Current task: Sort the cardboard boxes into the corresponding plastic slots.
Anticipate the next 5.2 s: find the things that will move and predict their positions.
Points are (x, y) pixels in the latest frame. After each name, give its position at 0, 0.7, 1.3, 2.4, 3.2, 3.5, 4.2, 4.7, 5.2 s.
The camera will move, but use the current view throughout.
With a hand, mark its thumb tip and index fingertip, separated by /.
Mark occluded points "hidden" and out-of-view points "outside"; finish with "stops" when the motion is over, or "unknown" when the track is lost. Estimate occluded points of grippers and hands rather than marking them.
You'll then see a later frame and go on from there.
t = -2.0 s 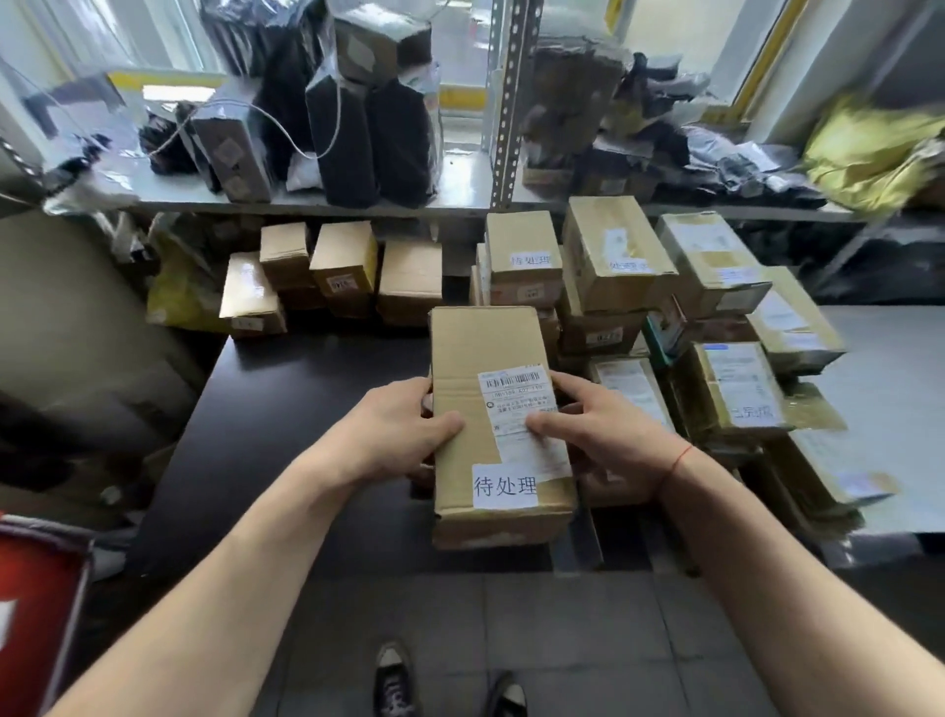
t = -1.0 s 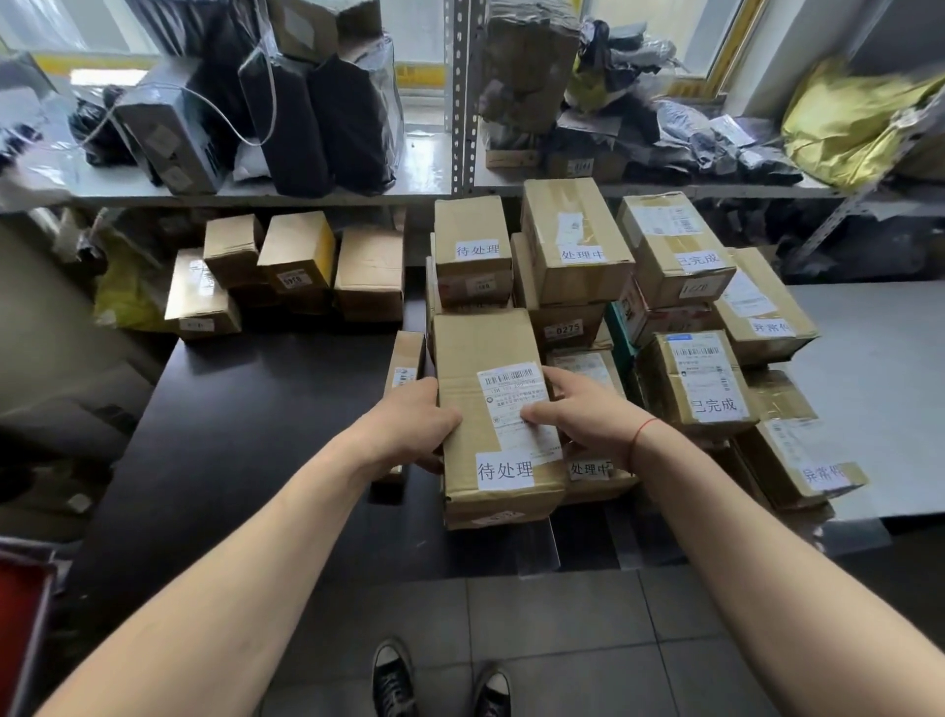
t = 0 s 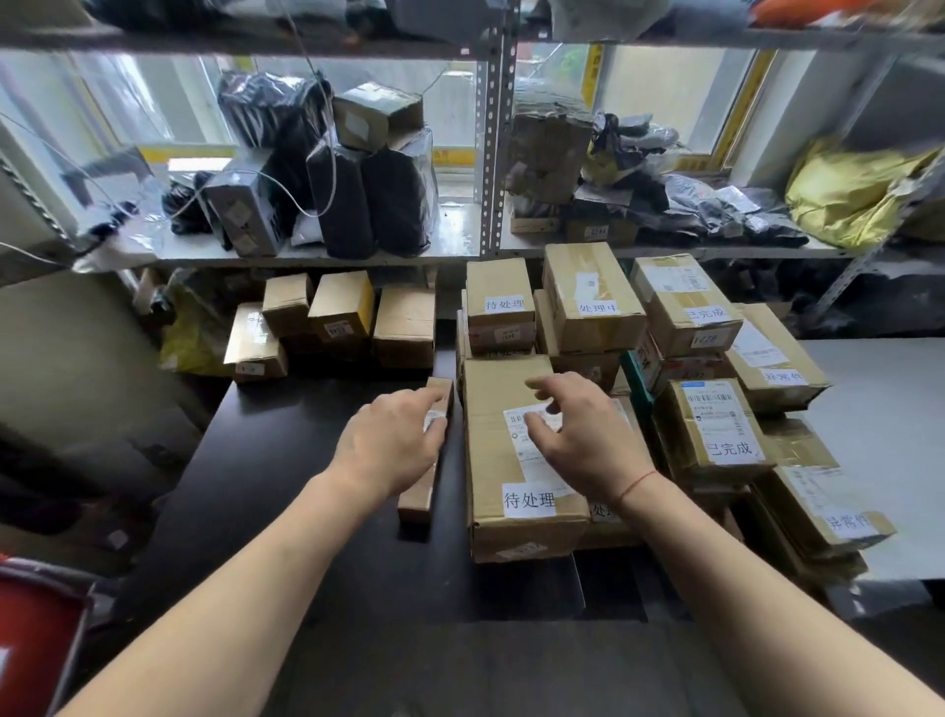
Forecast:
medium oblong cardboard box labeled 处理中: (255, 340) (255, 340) (255, 340) (250, 332) (243, 379) (242, 388) (231, 373) (243, 382) (248, 368)
left hand: (446, 413)/(444, 393) (271, 404)/(262, 376) (233, 364)/(215, 348) (237, 356)/(224, 359) (229, 405)/(213, 391) (239, 409)/(209, 386) (193, 369)/(203, 363) (207, 385)/(203, 371) (209, 375)/(217, 351)
right hand: (526, 412)/(526, 377) (334, 396)/(342, 371) (264, 363)/(279, 344) (246, 357)/(268, 338) (219, 376)/(258, 366) (212, 380)/(264, 393) (240, 367)/(242, 375) (257, 377)/(263, 361) (271, 368)/(261, 350)

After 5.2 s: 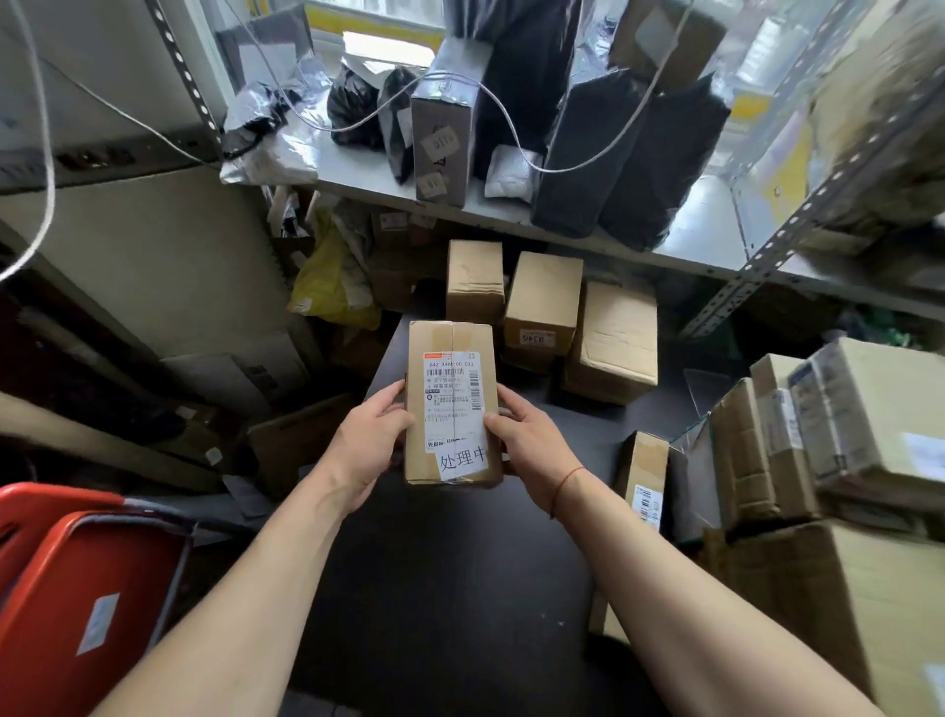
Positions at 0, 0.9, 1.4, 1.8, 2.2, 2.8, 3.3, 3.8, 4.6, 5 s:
medium oblong cardboard box labeled 处理中: (452, 402) (725, 642) outside outside outside outside outside stops
left hand: (411, 413)/(426, 381) (672, 651)/(706, 620) outside outside outside outside outside outside (692, 642)/(675, 558) (548, 462)/(530, 403)
right hand: (487, 414)/(475, 383) (840, 687)/(778, 637) outside outside outside outside outside outside (832, 671)/(814, 595) (643, 459)/(640, 409)

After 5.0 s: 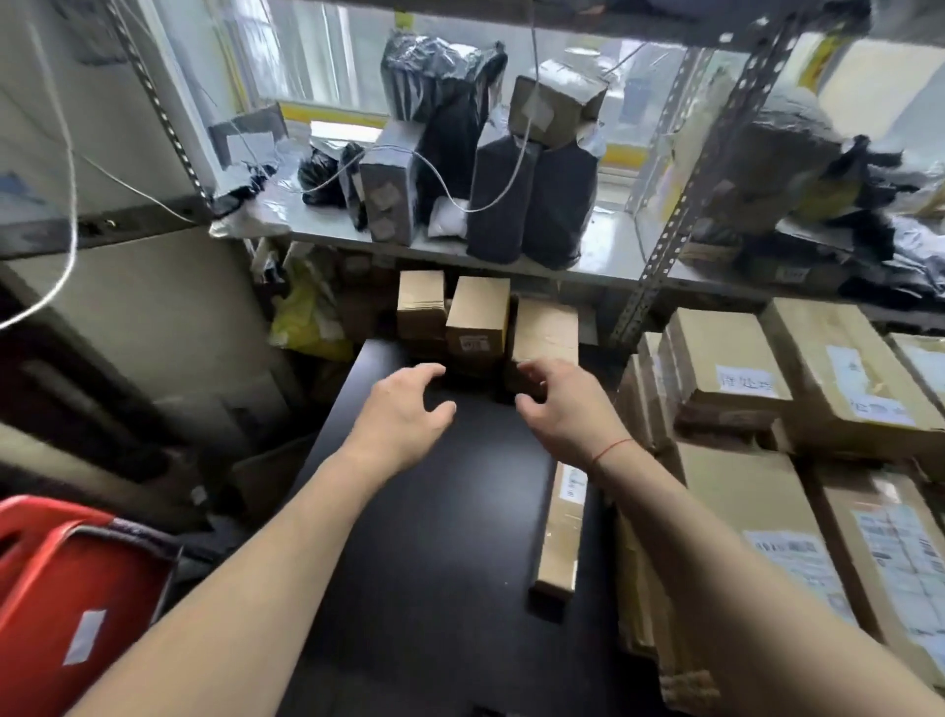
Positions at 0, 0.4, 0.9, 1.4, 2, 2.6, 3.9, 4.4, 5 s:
small cardboard box labeled 已完成: (421, 300) (421, 300) (417, 289) (408, 278) (407, 282) (407, 312) (609, 363) (933, 436) outside
left hand: (451, 402)/(440, 365) (406, 333)/(391, 307) (397, 293)/(383, 289) (400, 286)/(386, 286) (353, 279)/(355, 275) (374, 323)/(372, 298) (561, 378)/(589, 334) (892, 443)/(912, 393) outside
right hand: (518, 392)/(519, 361) (450, 345)/(456, 325) (417, 311)/(420, 285) (410, 299)/(417, 282) (417, 290)/(429, 274) (431, 326)/(435, 302) (656, 404)/(649, 355) outside outside

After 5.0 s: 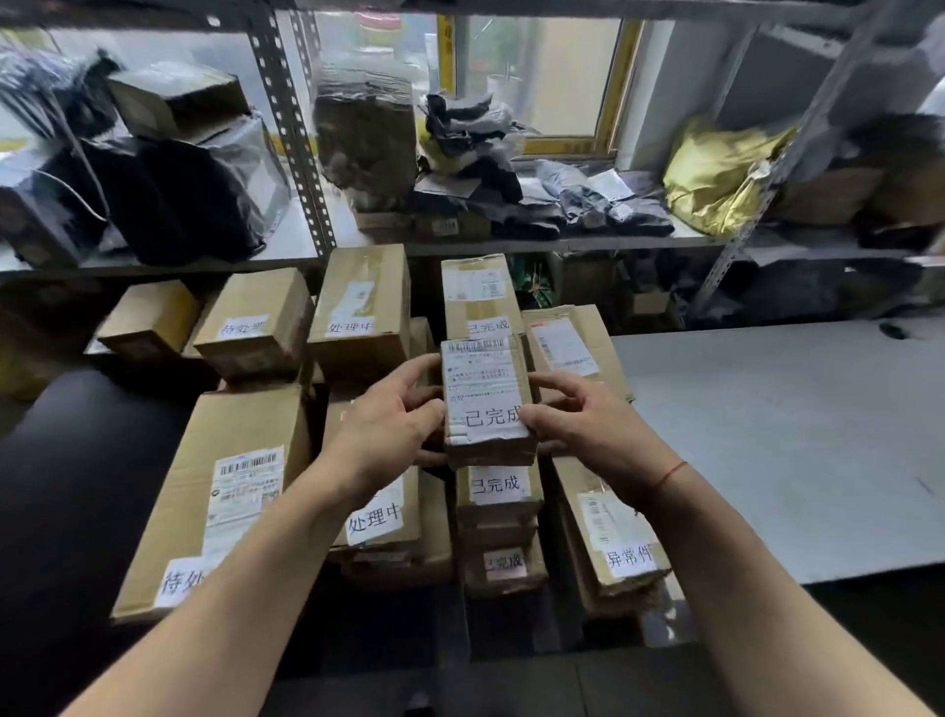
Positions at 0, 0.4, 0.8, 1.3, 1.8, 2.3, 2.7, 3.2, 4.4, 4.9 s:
yellow-taped cardboard box labeled 处理中: (148, 321) (148, 321) (148, 321) (148, 321) (148, 321) (148, 321) (148, 321) (143, 315) (82, 315) (92, 335)
left hand: (442, 398)/(447, 350) (463, 395)/(464, 355) (456, 401)/(450, 361) (331, 415)/(335, 384) outside outside (17, 358)/(21, 338) (98, 340)/(82, 320) (7, 315)/(39, 310) (24, 332)/(40, 320)
right hand: (521, 408)/(520, 373) (524, 407)/(524, 377) (524, 410)/(529, 379) (430, 396)/(425, 365) (99, 445)/(107, 415) (28, 379)/(53, 355) (74, 359)/(101, 339) (105, 338)/(142, 309) (84, 305)/(72, 318) (93, 334)/(114, 314)

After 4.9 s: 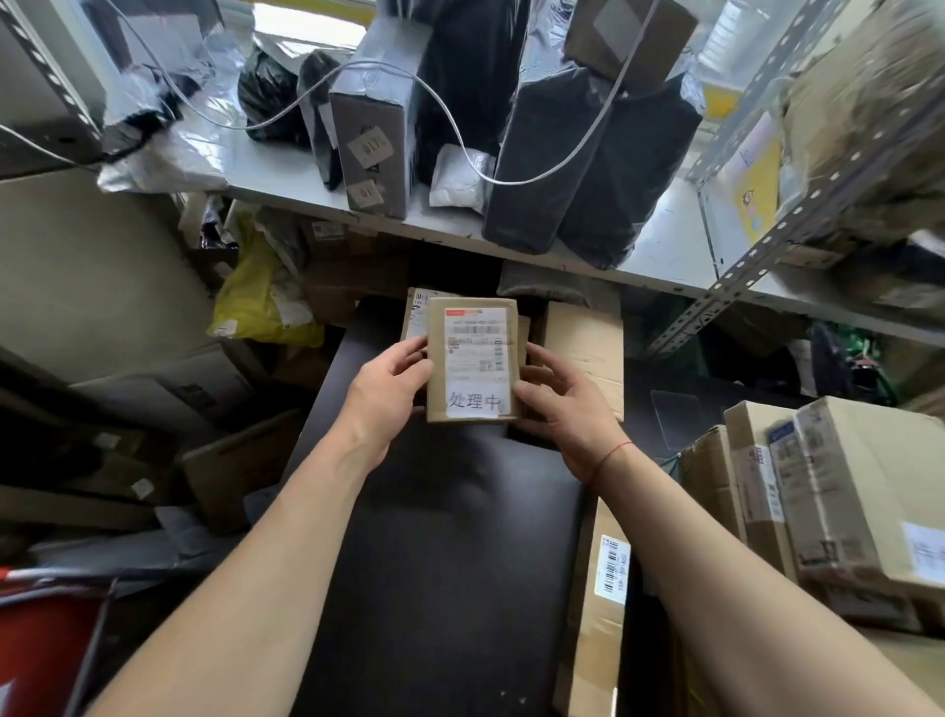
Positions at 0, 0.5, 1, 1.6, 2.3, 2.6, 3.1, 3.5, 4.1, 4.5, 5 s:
yellow-taped cardboard box labeled 处理中: (472, 359) (481, 378) (546, 438) (882, 683) outside outside outside outside stops
left hand: (428, 356)/(428, 331) (431, 377)/(432, 342) (486, 457)/(490, 402) outside outside outside outside outside outside outside/(501, 616) (402, 484)/(375, 430)
right hand: (516, 384)/(523, 347) (524, 407)/(520, 375) (611, 520)/(591, 453) outside outside outside outside outside outside outside/(688, 671) (501, 501)/(503, 452)

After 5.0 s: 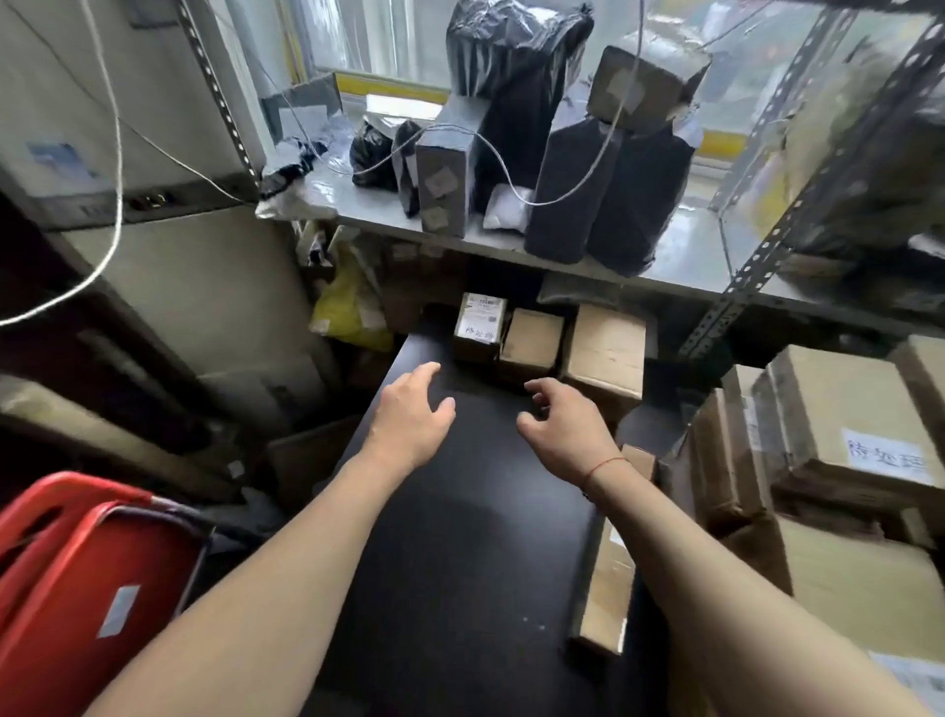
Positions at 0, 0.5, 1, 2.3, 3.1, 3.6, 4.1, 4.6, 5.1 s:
small cardboard box labeled 待处理: (478, 322) (478, 322) (478, 322) (474, 383) (587, 494) (914, 603) outside outside outside
left hand: (450, 400)/(433, 365) (455, 340)/(441, 325) (460, 349)/(459, 323) (437, 395)/(432, 390) (551, 493)/(582, 471) (850, 600)/(916, 578) outside outside (944, 596)/outside
right hand: (522, 415)/(527, 386) (481, 342)/(488, 328) (481, 344)/(494, 319) (505, 401)/(513, 383) (626, 540)/(633, 499) outside outside outside outside

